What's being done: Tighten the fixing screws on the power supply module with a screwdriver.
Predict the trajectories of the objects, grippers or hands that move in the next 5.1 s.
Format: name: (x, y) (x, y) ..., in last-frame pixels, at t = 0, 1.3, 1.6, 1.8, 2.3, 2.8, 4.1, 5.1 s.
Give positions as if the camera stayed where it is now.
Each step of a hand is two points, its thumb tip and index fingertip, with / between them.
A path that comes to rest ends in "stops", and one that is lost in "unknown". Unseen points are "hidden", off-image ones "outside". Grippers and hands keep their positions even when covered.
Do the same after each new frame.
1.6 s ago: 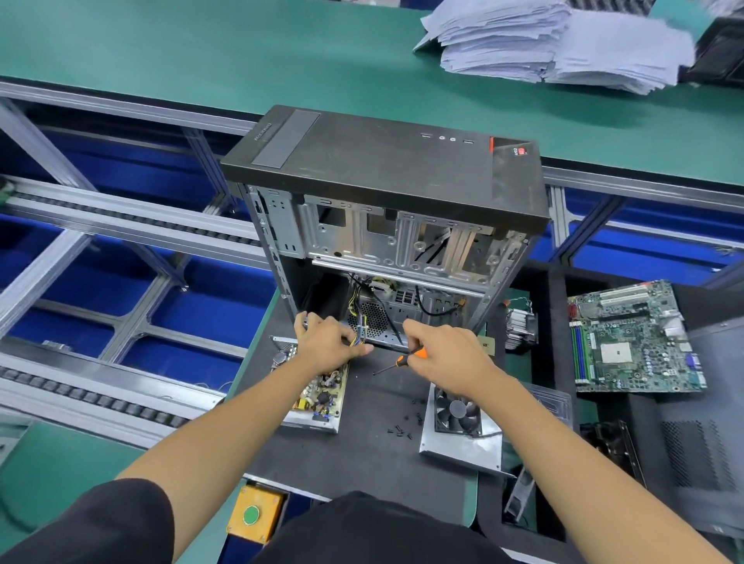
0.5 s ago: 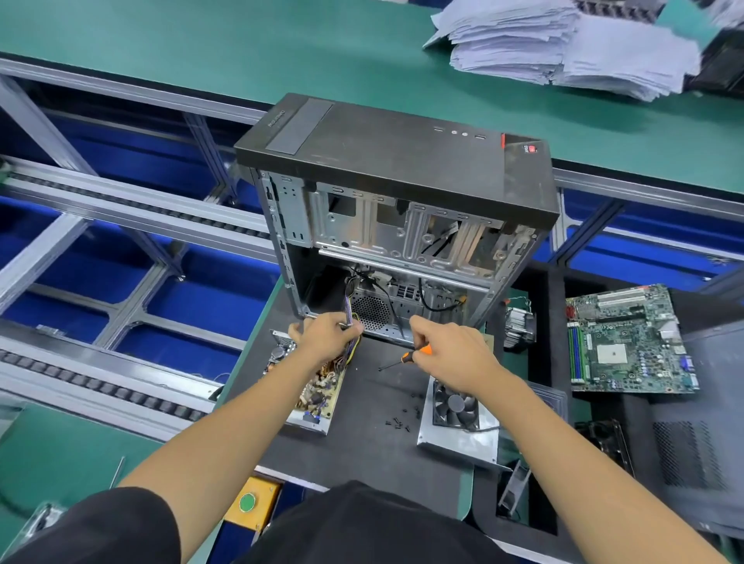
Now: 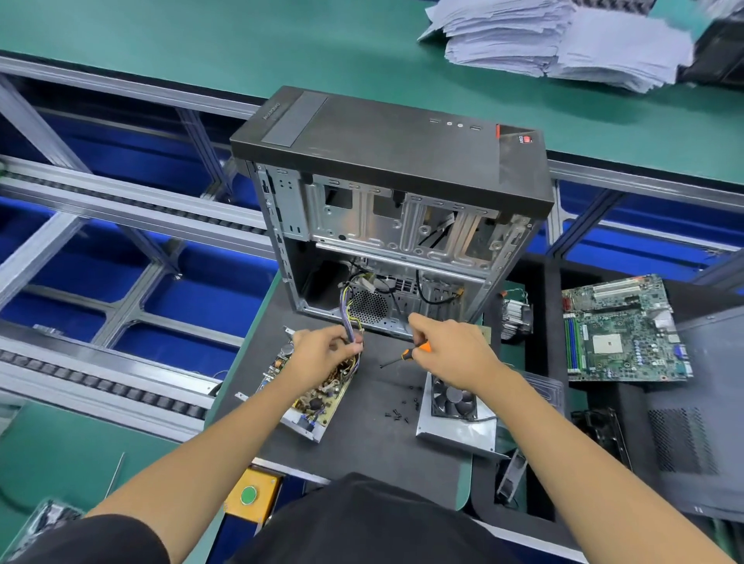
orange and black screwdriver: (414, 351) (421, 347) (404, 350) (388, 355) (369, 358) (366, 358) (346, 357) (341, 355)
left hand: (360, 342)/(359, 341) (381, 355)/(359, 362) (351, 357)/(343, 366) (341, 347)/(338, 351) (336, 348)/(347, 348) (336, 347)/(347, 350) (337, 349)/(346, 348) (336, 353)/(341, 353)
right hand: (420, 351)/(426, 342) (429, 347)/(431, 339) (408, 351)/(413, 342) (390, 355)/(395, 346) (373, 355)/(377, 348) (372, 355)/(374, 349) (351, 353)/(346, 346) (346, 355)/(326, 345)

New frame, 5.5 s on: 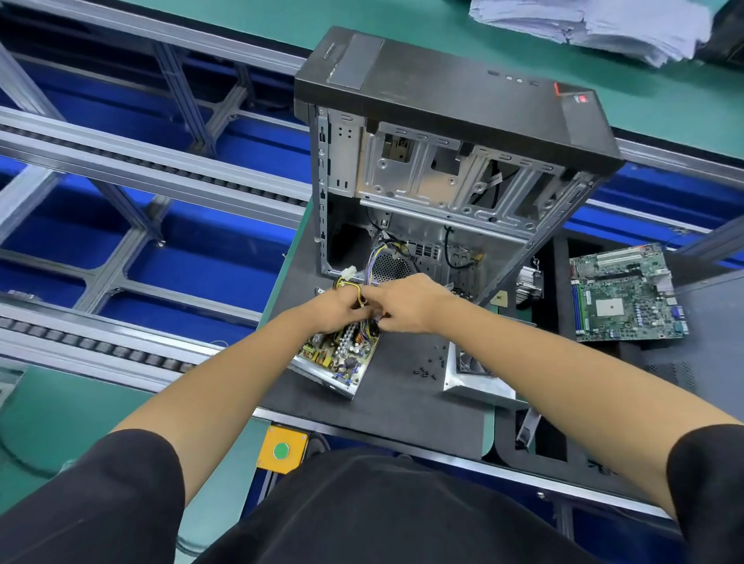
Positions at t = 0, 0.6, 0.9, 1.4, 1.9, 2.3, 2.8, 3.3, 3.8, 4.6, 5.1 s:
left hand: (373, 311)/(371, 311) (371, 313)/(370, 315) (372, 320)/(368, 318) (385, 324)/(365, 319) (385, 329)/(369, 321) (377, 326)/(356, 326) (388, 328)/(379, 320) (386, 322)/(364, 321) (390, 333)/(366, 319) (393, 330)/(365, 320) (393, 326)/(369, 318)
right hand: (382, 315)/(379, 303) (386, 317)/(363, 297) (388, 318)/(376, 310) (377, 315)/(382, 293) (378, 317)/(384, 302) (381, 320)/(370, 307) (379, 316)/(390, 301) (374, 316)/(388, 301) (383, 319)/(393, 302) (394, 304)/(383, 312) (388, 312)/(382, 289)

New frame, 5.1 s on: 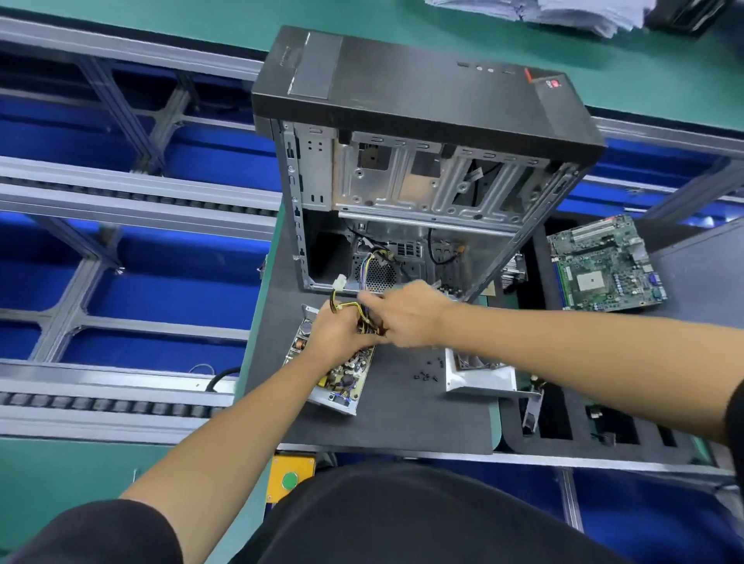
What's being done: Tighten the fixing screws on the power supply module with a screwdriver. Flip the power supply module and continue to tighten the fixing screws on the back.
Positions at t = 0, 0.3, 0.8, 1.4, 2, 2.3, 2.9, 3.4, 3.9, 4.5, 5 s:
orange and black screwdriver: (384, 330) (385, 332) (385, 335) (417, 326) (461, 344) (469, 328) (506, 331) (545, 342) (539, 340) (528, 291) (491, 279)
open metal power supply module with cables: (332, 364) (332, 363) (332, 363) (330, 366) (348, 358) (350, 340) (347, 327) stops
small screw: hidden hidden hidden hidden hidden hidden hidden hidden hidden (447, 328) (414, 314)
left hand: (389, 336)/(362, 331) (390, 340)/(365, 328) (389, 349)/(371, 328) (360, 352)/(350, 307) (351, 368)/(348, 366) (358, 308)/(352, 321) (413, 319)/(407, 307) (430, 344)/(437, 334) (447, 343)/(441, 338) (446, 325)/(447, 320) (409, 316)/(413, 313)
right hand: (382, 325)/(372, 301) (386, 325)/(376, 318) (391, 332)/(376, 317) (424, 326)/(424, 320) (466, 341)/(460, 343) (472, 325)/(470, 328) (509, 326)/(510, 334) (543, 339)/(544, 344) (539, 338)/(542, 342) (532, 283)/(534, 290) (494, 272)/(501, 272)

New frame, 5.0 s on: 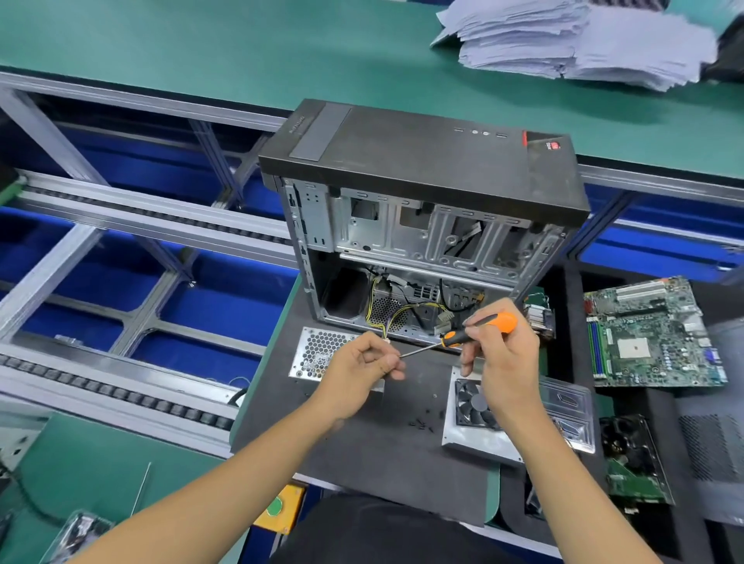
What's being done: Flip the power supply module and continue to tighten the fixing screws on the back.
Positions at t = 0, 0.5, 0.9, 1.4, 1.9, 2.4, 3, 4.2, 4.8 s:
orange and black screwdriver: (465, 334) (447, 339) (462, 334) (456, 337) (440, 338) (422, 340) (422, 338) (390, 320) (380, 322)
small screw: (398, 358) (386, 352) (391, 346) (387, 350) (384, 352) (374, 360) (375, 359) (371, 359) (368, 358)
left hand: (394, 360)/(395, 358) (382, 351)/(381, 352) (345, 297)/(360, 302) (394, 340)/(379, 359) (393, 341)/(372, 361) (395, 345)/(368, 355) (393, 347)/(372, 356) (380, 365)/(377, 364) (380, 356)/(377, 363)
right hand: (471, 327)/(473, 328) (457, 347)/(443, 334) (473, 339)/(462, 326) (469, 342)/(457, 329) (450, 344)/(439, 335) (429, 346)/(418, 338) (428, 344)/(418, 336) (385, 320)/(398, 322) (385, 321)/(379, 316)

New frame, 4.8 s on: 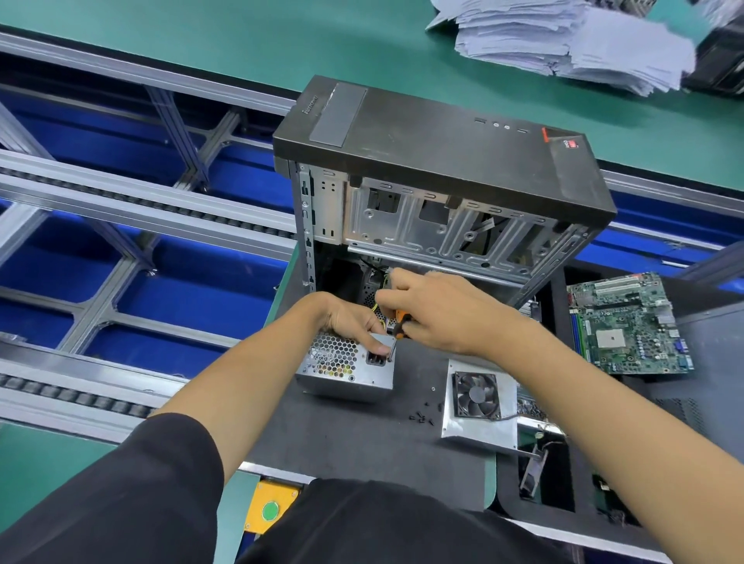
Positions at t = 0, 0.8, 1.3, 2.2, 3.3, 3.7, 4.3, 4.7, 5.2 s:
left hand: (386, 353)/(382, 361) (392, 344)/(384, 351) (386, 347)/(383, 354) (393, 348)/(391, 351) (386, 345)/(392, 341) (389, 347)/(397, 345) (389, 346)/(393, 344) (386, 341)/(382, 337) (391, 346)/(389, 343)
right hand: (405, 320)/(399, 315) (404, 326)/(389, 320) (394, 325)/(382, 321) (391, 324)/(385, 315) (393, 326)/(383, 318) (390, 328)/(382, 320) (392, 332)/(383, 328) (406, 329)/(390, 324) (403, 328)/(388, 318)

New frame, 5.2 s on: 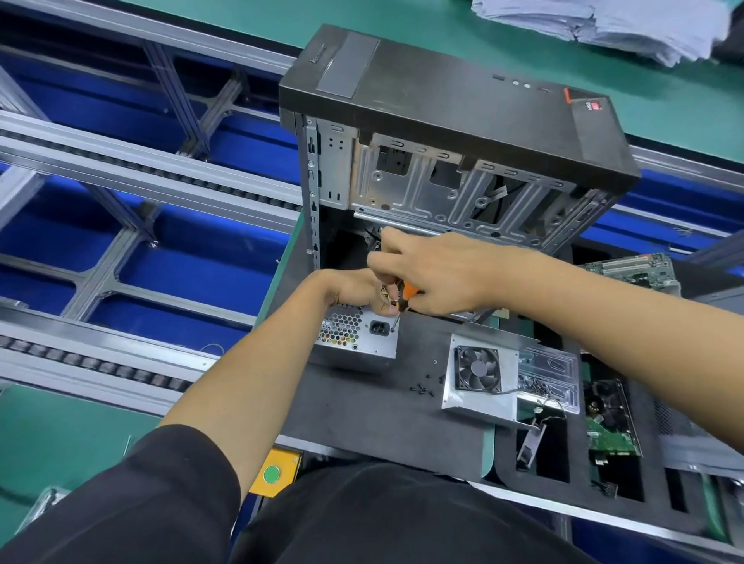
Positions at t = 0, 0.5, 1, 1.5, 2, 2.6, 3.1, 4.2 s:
orange and black screwdriver: (406, 294) (398, 291) (400, 294) (396, 295) (404, 293) (389, 296) (390, 293) (525, 376)
left hand: (394, 316)/(392, 314) (386, 311)/(388, 309) (396, 315)/(392, 308) (387, 314)/(391, 309) (396, 317)/(396, 309) (381, 311)/(382, 318) (390, 314)/(394, 308) (434, 353)/(433, 332)
right hand: (409, 295)/(394, 283) (400, 290)/(383, 285) (400, 289)/(390, 282) (389, 295)/(387, 286) (402, 292)/(392, 284) (394, 293)/(379, 295) (391, 295)/(383, 289) (527, 382)/(533, 375)

